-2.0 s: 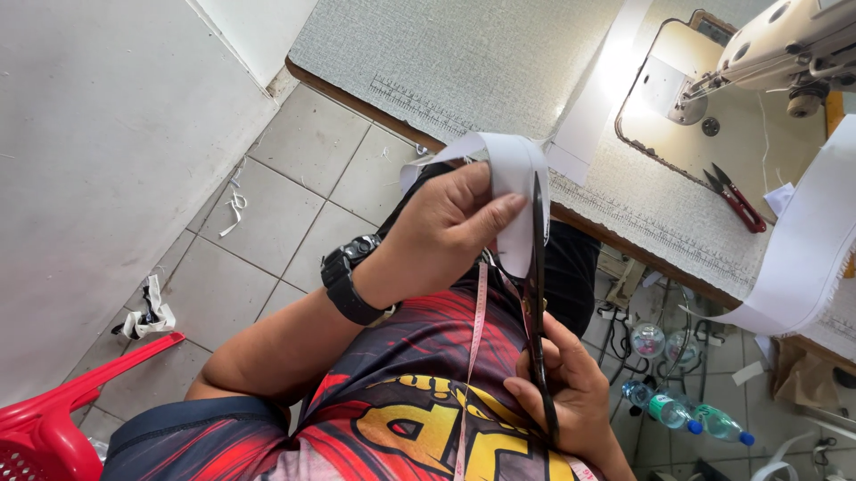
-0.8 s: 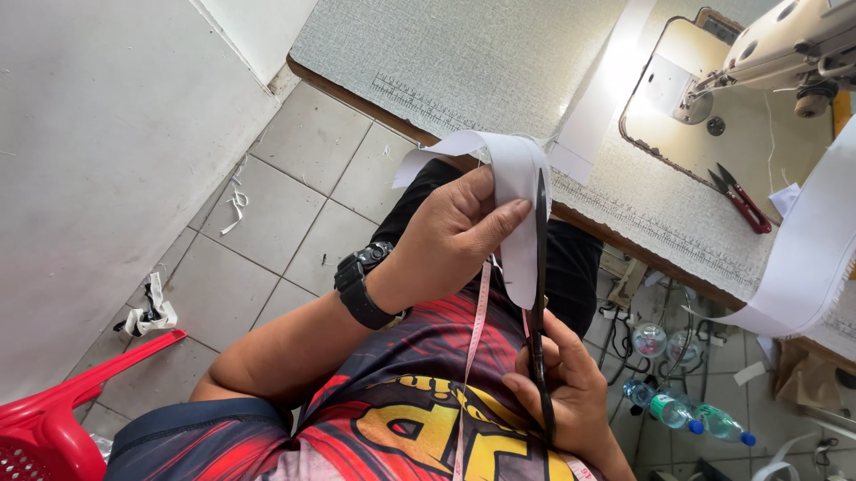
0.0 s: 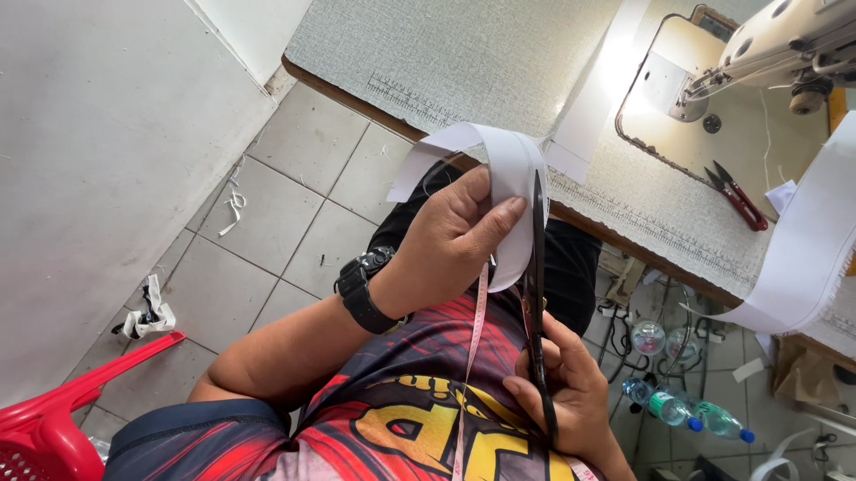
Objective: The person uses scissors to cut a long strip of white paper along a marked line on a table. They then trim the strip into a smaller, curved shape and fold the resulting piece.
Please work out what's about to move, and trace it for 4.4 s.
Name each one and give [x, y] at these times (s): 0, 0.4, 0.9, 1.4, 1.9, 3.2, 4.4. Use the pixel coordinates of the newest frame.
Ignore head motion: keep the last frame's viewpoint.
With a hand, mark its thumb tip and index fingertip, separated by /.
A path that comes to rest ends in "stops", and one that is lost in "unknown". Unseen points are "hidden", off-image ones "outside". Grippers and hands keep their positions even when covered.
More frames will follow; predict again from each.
large black tailor's scissors: [536, 307] [534, 307] [541, 299] [538, 301] [542, 298] [538, 289] [535, 297]
narrow white paper strip: [511, 167] [510, 160] [522, 160] [516, 161] [525, 162] [523, 170] [520, 201]
left hand: [520, 203]/[519, 211] [514, 186]/[520, 197] [530, 217]/[534, 222] [519, 187]/[525, 197] [531, 211]/[531, 215] [529, 204]/[519, 221] [528, 175]/[529, 193]

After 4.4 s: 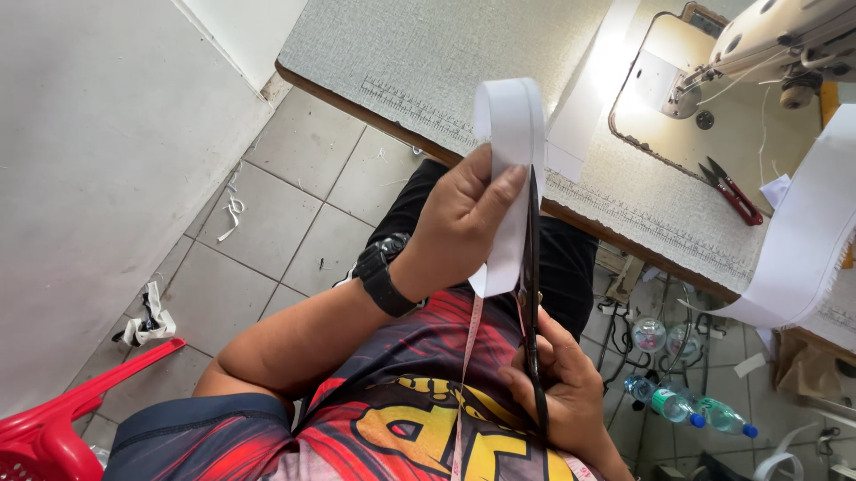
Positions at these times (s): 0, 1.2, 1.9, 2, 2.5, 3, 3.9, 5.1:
narrow white paper strip: [512, 200] [524, 228] [511, 222] [509, 222] [521, 239] [522, 243] [520, 257] [534, 288]
left hand: [519, 174]/[521, 193] [527, 194]/[532, 206] [516, 173]/[535, 173] [514, 160]/[520, 174] [524, 195]/[532, 211] [524, 194]/[534, 210] [527, 175]/[516, 203] [519, 170]/[516, 207]

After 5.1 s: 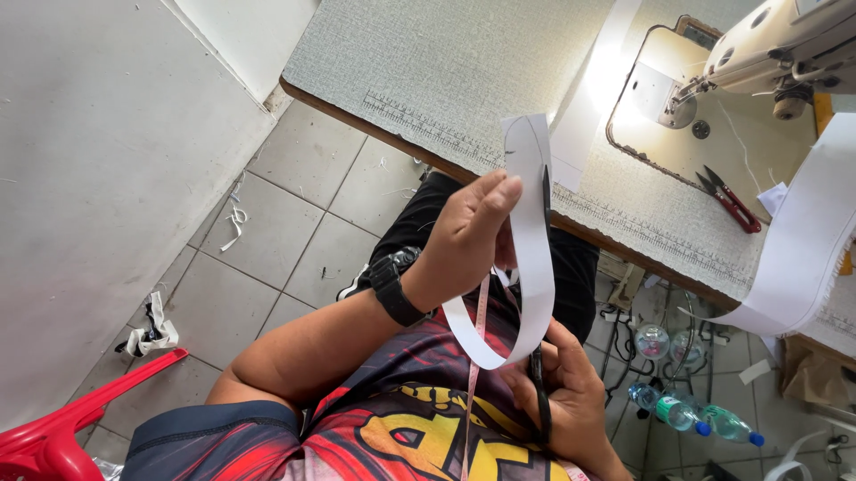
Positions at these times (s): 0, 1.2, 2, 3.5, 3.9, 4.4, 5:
large black tailor's scissors: [543, 307] [548, 301] [545, 298] [653, 287] [632, 191] [765, 191] [666, 195]
narrow white paper strip: [535, 301] [516, 329] [499, 329] [437, 314] [453, 361] [470, 229] [496, 229]
left hand: [518, 186]/[516, 221] [541, 223]/[530, 242] [539, 229]/[517, 250] [499, 253]/[471, 262] [515, 326]/[491, 311] [338, 197]/[335, 188] [539, 267]/[531, 279]
right hand: [510, 372]/[534, 311] [512, 379]/[550, 311] [514, 377]/[550, 311] [576, 355]/[640, 299] [562, 278]/[641, 202] [659, 262]/[750, 209] [570, 282]/[635, 225]

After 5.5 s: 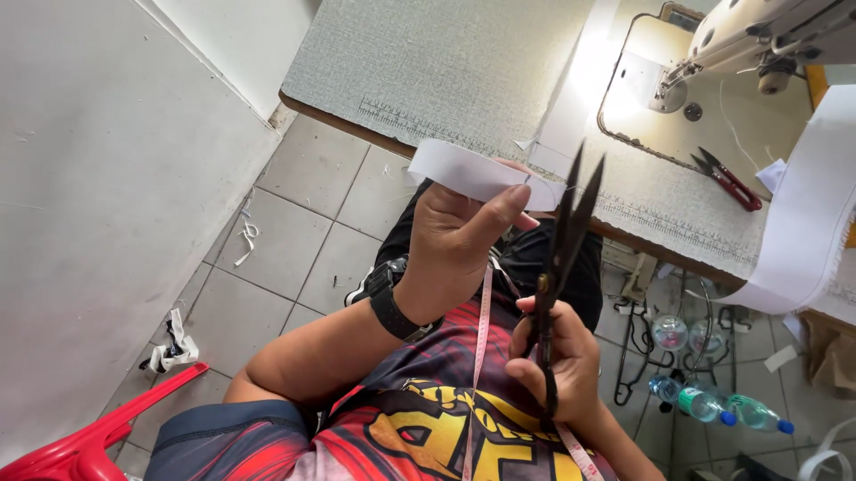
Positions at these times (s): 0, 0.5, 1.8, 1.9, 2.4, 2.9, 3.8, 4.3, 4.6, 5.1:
large black tailor's scissors: [550, 281] [542, 280] [542, 278] [542, 278] [541, 281] [547, 284] [547, 291] [547, 296] stops
narrow white paper strip: [465, 171] [463, 171] [462, 174] [462, 175] [462, 172] [464, 173] [464, 160] [463, 154] [466, 156] [468, 149]
left hand: [522, 194]/[522, 196] [528, 195]/[533, 190] [528, 199]/[536, 197] [527, 201]/[533, 197] [527, 199]/[533, 195] [538, 212]/[541, 218] [537, 211]/[531, 230] [531, 215]/[524, 237] [538, 227]/[521, 254] [535, 226]/[509, 251]
right hand: [510, 361]/[523, 306] [505, 367]/[518, 303] [502, 364]/[518, 303] [499, 363]/[518, 303] [499, 362]/[520, 306] [508, 361]/[527, 300] [511, 367]/[531, 311] [513, 374]/[533, 318] [518, 377]/[536, 315] [519, 381]/[539, 322]

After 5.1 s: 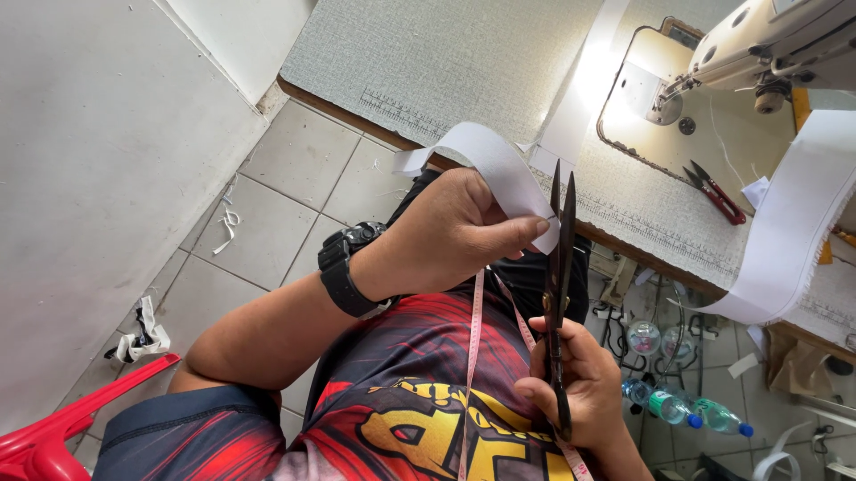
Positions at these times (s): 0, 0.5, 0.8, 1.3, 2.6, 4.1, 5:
large black tailor's scissors: [555, 302] [555, 306] [557, 309] [603, 293] [647, 133] stops
narrow white paper strip: [481, 147] [486, 146] [486, 146] [471, 153] [451, 215] [569, 257] [563, 288]
left hand: [545, 229]/[516, 253] [541, 227]/[529, 252] [538, 228]/[525, 254] [516, 204]/[499, 246] [428, 137]/[456, 170] [568, 286]/[568, 281] [593, 262]/[592, 286]
right hand: [515, 383]/[535, 324] [521, 389]/[538, 331] [525, 392]/[542, 333] [569, 363]/[589, 314] [518, 302]/[510, 312] [638, 235]/[659, 234] [620, 245]/[618, 226]

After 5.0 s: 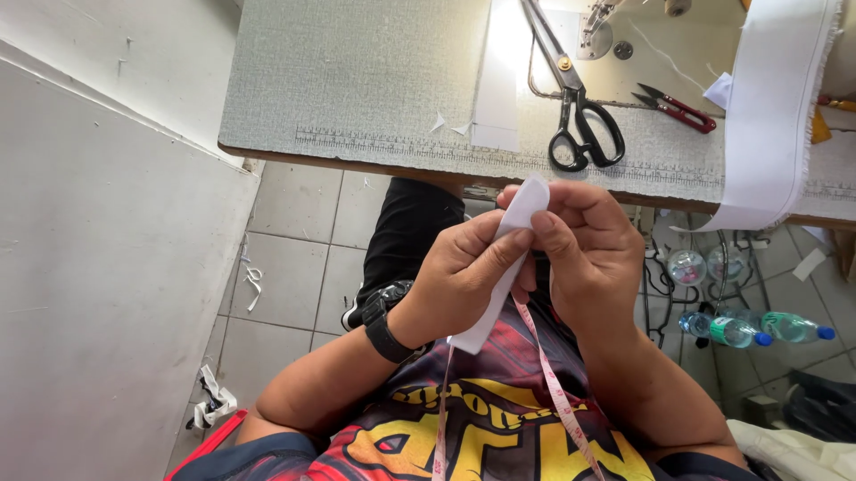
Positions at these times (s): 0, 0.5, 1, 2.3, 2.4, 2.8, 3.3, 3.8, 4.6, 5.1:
narrow white paper strip: [506, 267] [510, 283] [510, 284] [482, 300] [480, 301] [507, 280] [516, 286] [515, 285] [471, 305] [472, 299]
left hand: [528, 232]/[535, 256] [530, 242]/[545, 268] [528, 247]/[539, 271] [499, 244]/[508, 257] [497, 245]/[503, 264] [519, 250]/[516, 262] [531, 264]/[525, 282] [530, 266]/[534, 281] [503, 246]/[501, 272] [498, 249]/[499, 279]
right hand: [542, 210]/[538, 191] [549, 221]/[548, 221] [550, 222]/[548, 227] [528, 302]/[532, 262] [528, 312]/[529, 268] [551, 269]/[551, 247] [562, 241]/[557, 252] [559, 238]/[556, 254] [579, 257]/[551, 256] [578, 262]/[556, 259]

